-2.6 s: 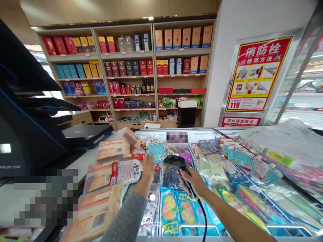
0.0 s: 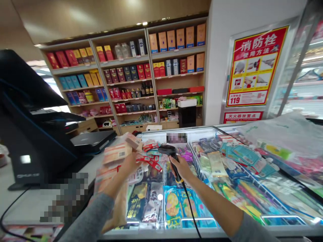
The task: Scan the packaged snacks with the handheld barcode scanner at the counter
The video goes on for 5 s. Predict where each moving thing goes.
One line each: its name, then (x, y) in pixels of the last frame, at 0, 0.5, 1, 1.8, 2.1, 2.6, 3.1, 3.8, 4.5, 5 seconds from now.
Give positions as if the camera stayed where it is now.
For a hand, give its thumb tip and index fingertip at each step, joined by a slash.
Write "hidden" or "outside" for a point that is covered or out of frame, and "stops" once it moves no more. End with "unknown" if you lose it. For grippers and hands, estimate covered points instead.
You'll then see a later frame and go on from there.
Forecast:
black handheld barcode scanner: (169, 153) (155, 164) (176, 157) (179, 163) (179, 164) (179, 163) (200, 151) (264, 152) (178, 146) (170, 148)
red and white snack packet: (135, 175) (131, 173) (151, 151) (157, 153) (157, 153) (157, 153) (193, 147) (240, 138) (239, 150) (239, 150)
left hand: (142, 159)/(140, 157) (131, 173)/(135, 163) (150, 148)/(150, 147) (162, 155)/(159, 153) stops
right hand: (168, 156)/(171, 163) (155, 168)/(159, 173) (176, 158)/(177, 165) (180, 168)/(184, 173) (180, 168)/(183, 173) (180, 168)/(184, 173) (199, 154)/(200, 160) (260, 151)/(260, 161) (176, 147)/(178, 153) (168, 149)/(170, 154)

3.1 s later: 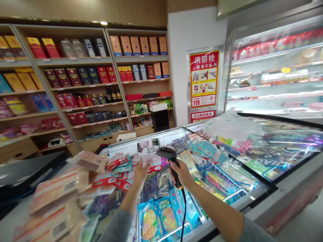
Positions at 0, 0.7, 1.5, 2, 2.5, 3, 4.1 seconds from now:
black handheld barcode scanner: (170, 157) (218, 145) (148, 158) (140, 161) (146, 163) (150, 176) (149, 174)
red and white snack packet: (162, 154) (201, 137) (202, 148) stops
red and white snack packet: hidden hidden hidden hidden (122, 150) (128, 164) (130, 162)
right hand: (169, 161)/(171, 167) (216, 146)/(217, 154) (145, 159)/(149, 164) (137, 163)/(141, 168) (145, 166)/(149, 172) (151, 181)/(155, 187) (150, 181)/(154, 186)

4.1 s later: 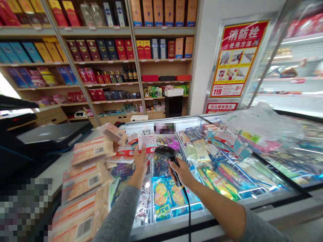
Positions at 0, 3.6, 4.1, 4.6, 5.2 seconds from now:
black handheld barcode scanner: (167, 155) (162, 165) (199, 145) (261, 139) (216, 128)
red and white snack packet: hidden hidden (174, 137) (231, 132) (228, 135)
right hand: (169, 161)/(170, 166) (163, 172)/(167, 176) (199, 149)/(197, 155) (260, 139)/(255, 148) (216, 130)/(214, 138)

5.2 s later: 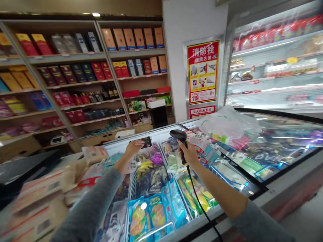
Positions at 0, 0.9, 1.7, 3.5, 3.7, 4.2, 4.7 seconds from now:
black handheld barcode scanner: (180, 138) (136, 160) (128, 181) (206, 136) (181, 135) (136, 165) (134, 169)
teal and white snack packet: (116, 157) (116, 154) (110, 171) hidden hidden (180, 142) (180, 142)
teal and white snack packet: hidden (114, 165) (114, 165) (114, 165) (114, 165) (114, 165) (107, 165)
left hand: (143, 145)/(144, 144) (117, 152)/(113, 154) (110, 177)/(104, 169) unknown
right hand: (178, 140)/(180, 148) (132, 162)/(138, 169) (127, 187)/(135, 189) (207, 138)/(207, 146) (180, 137)/(181, 144) (134, 168)/(139, 174) (132, 174)/(139, 177)

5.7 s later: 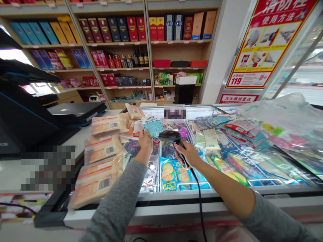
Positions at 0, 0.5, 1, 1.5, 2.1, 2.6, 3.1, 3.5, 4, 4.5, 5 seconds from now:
black handheld barcode scanner: (172, 138) (173, 138) (206, 125) (282, 123) (229, 116) (184, 123) (184, 127) (177, 136) (175, 139) (176, 138) (231, 118)
teal and white snack packet: (153, 126) (153, 126) (176, 126) (220, 113) (213, 119) (208, 123) (208, 123) (208, 123) (208, 123) (208, 123) hidden
red and white snack packet: hidden hidden hidden hidden hidden (158, 126) (158, 118) (152, 127) (152, 128) (154, 126) (202, 121)
left hand: (148, 126)/(148, 126) (148, 125)/(148, 126) (177, 121)/(173, 121) (230, 112)/(229, 110) (172, 119)/(172, 120) (160, 124)/(156, 122) (152, 120)/(151, 119) (150, 126)/(146, 123) (150, 127)/(146, 123) (154, 128)/(152, 125) (199, 121)/(194, 120)
right hand: (173, 144)/(176, 148) (173, 143)/(177, 148) (206, 128)/(204, 136) (283, 125)/(272, 135) (229, 118)/(225, 126) (185, 124)/(184, 132) (184, 129)/(184, 136) (179, 142)/(181, 148) (176, 144)/(179, 150) (177, 142)/(180, 149) (230, 121)/(224, 127)

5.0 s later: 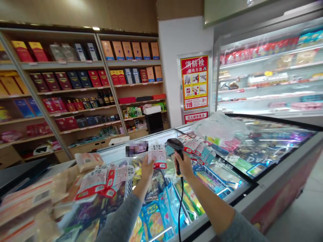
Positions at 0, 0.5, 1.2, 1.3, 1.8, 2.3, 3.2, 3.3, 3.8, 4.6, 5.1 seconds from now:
black handheld barcode scanner: (176, 148) (185, 145) (141, 163) (137, 165) (129, 178) (123, 189) (128, 181) (138, 170) (196, 139) (151, 148) (118, 177)
red and white snack packet: (157, 156) (177, 154) (174, 160) stops
red and white snack packet: hidden hidden (110, 185) (111, 184) (106, 183) (102, 181) (108, 179) (118, 174) (178, 142) (183, 150) (183, 150)
red and white snack packet: (92, 184) (92, 184) (92, 184) (92, 184) (92, 184) (92, 184) (92, 184) (92, 184) (92, 184) (92, 184) (99, 180)
left hand: (155, 156)/(154, 154) (173, 153)/(169, 147) (118, 181)/(118, 170) (117, 183)/(118, 172) (106, 184)/(105, 181) (106, 187)/(102, 180) (110, 184)/(108, 179) (119, 177)/(118, 173) (177, 144)/(175, 139) (123, 166)/(124, 162) (102, 185)/(93, 185)
right hand: (174, 151)/(175, 157) (183, 148)/(185, 153) (138, 165)/(142, 171) (134, 169)/(138, 175) (128, 183)/(135, 187) (123, 196)/(131, 198) (126, 187)/(133, 192) (136, 175)/(143, 181) (193, 140)/(196, 147) (149, 150)/(152, 155) (115, 181)/(123, 188)

